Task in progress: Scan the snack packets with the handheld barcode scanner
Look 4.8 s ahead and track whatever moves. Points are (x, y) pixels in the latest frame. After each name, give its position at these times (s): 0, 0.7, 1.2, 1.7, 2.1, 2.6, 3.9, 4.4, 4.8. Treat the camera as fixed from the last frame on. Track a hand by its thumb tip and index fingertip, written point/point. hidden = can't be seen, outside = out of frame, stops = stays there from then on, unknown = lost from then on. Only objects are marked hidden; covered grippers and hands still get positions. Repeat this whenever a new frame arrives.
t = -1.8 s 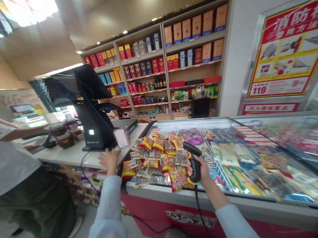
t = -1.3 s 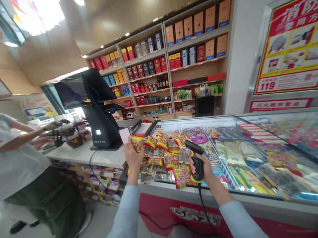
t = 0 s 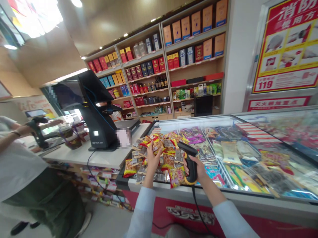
black handheld barcode scanner: (190, 161) (187, 163) (187, 164) (187, 163) (186, 164) (185, 165) (281, 171) outside outside
yellow and red snack packet: (156, 145) (160, 145) (159, 143) (160, 143) (161, 144) (159, 141) (205, 157) (251, 157) (249, 157)
left hand: (160, 148)/(153, 140) (161, 151)/(158, 144) (163, 149)/(155, 140) (162, 146)/(163, 141) (164, 148)/(161, 140) (162, 148)/(156, 137) (210, 165)/(199, 150) (255, 165)/(243, 149) (254, 165)/(239, 149)
right hand: (188, 156)/(184, 156) (183, 159)/(182, 162) (182, 160)/(181, 163) (183, 160)/(181, 161) (182, 161)/(182, 163) (180, 162)/(181, 164) (281, 165)/(269, 163) outside outside/(316, 171)

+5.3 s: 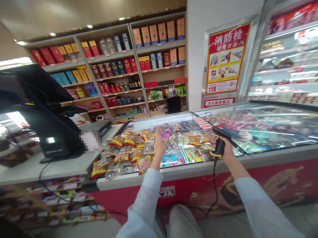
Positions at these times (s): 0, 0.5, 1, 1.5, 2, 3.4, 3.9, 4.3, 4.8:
black handheld barcode scanner: (198, 144) (174, 145) (162, 149) (161, 152) (161, 152) (161, 154) (173, 145) (206, 139) (219, 142)
yellow and red snack packet: hidden (132, 152) (137, 150) (138, 148) (139, 145) (139, 145) (136, 141) (172, 142) (189, 143)
left hand: (167, 137)/(158, 126) (135, 151)/(128, 144) (141, 155)/(136, 149) (142, 151)/(136, 143) (142, 147)/(134, 139) (142, 147)/(134, 139) (141, 144)/(133, 135) (175, 146)/(170, 136) (196, 147)/(188, 135)

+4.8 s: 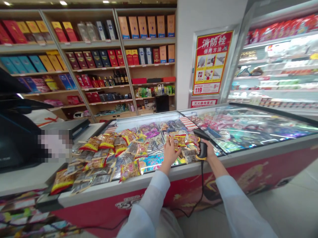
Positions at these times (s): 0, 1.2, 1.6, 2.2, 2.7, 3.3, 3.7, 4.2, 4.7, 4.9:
black handheld barcode scanner: (202, 143) hidden (202, 143) (182, 137) (141, 140) (138, 143) (138, 143) (135, 146) (138, 143) (138, 144)
clear packet of dark snack: hidden hidden hidden hidden (89, 158) (97, 155) (108, 140) (111, 142) (107, 142) (106, 142)
left hand: (180, 149)/(173, 136) (179, 154)/(176, 137) (177, 153)/(176, 137) (126, 140)/(122, 126) (98, 150)/(92, 150) (108, 153)/(98, 154) (113, 142)/(109, 141) (116, 143)/(104, 138) (112, 143)/(100, 138) (111, 143)/(99, 138)

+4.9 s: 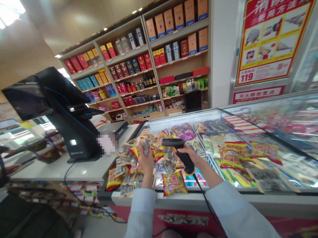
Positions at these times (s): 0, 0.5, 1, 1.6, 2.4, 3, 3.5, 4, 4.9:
black handheld barcode scanner: (181, 153) (183, 152) (226, 156) (304, 164) outside (314, 168) (304, 165) (285, 160) (191, 147)
clear packet of dark snack: (145, 146) (144, 147) (147, 147) (211, 146) (234, 151) (240, 151) (250, 156) stops
left hand: (149, 148)/(138, 142) (148, 148)/(136, 142) (152, 148)/(141, 140) (219, 155)/(207, 140) (238, 165)/(238, 155) (248, 166)/(254, 158) (251, 168)/(254, 157) (177, 146)/(174, 136) (145, 155)/(139, 149)

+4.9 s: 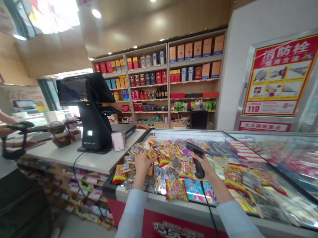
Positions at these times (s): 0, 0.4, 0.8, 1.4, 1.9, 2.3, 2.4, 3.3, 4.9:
black handheld barcode scanner: (197, 159) (196, 161) (195, 164) (195, 165) (196, 163) (221, 161) (233, 163) (308, 197) (274, 177)
yellow and red snack packet: (148, 155) (150, 148) (151, 148) (150, 148) (151, 148) (153, 146) (159, 147) (232, 172) (219, 174)
left hand: (152, 158)/(148, 151) (154, 153)/(148, 147) (154, 153)/(147, 147) (153, 153)/(146, 147) (154, 153)/(148, 147) (158, 151)/(150, 144) (166, 153)/(157, 145) (234, 175)/(225, 163) (183, 152)/(177, 144)
right hand: (191, 154)/(193, 160) (190, 156)/(192, 162) (188, 158)/(191, 164) (188, 159)/(191, 165) (190, 158)/(193, 163) (212, 157)/(216, 161) (224, 157)/(228, 161) (291, 184)/(300, 193) (260, 169)/(265, 171)

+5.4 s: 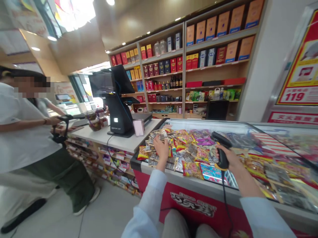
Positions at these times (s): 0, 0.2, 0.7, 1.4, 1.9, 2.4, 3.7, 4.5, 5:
black handheld barcode scanner: (253, 160) (238, 159) (208, 155) (209, 154) (208, 154) stops
clear packet of dark snack: (159, 136) (159, 137) (161, 138) (168, 134) (163, 134) (164, 135) (162, 137) (164, 135) (162, 134)
left hand: (164, 139)/(159, 136) (163, 143)/(156, 140) (168, 147)/(159, 144) (169, 140)/(165, 133) (167, 140)/(160, 133) (169, 141)/(161, 134) (166, 138)/(161, 140) (165, 137)/(160, 133) (165, 138)/(158, 134)

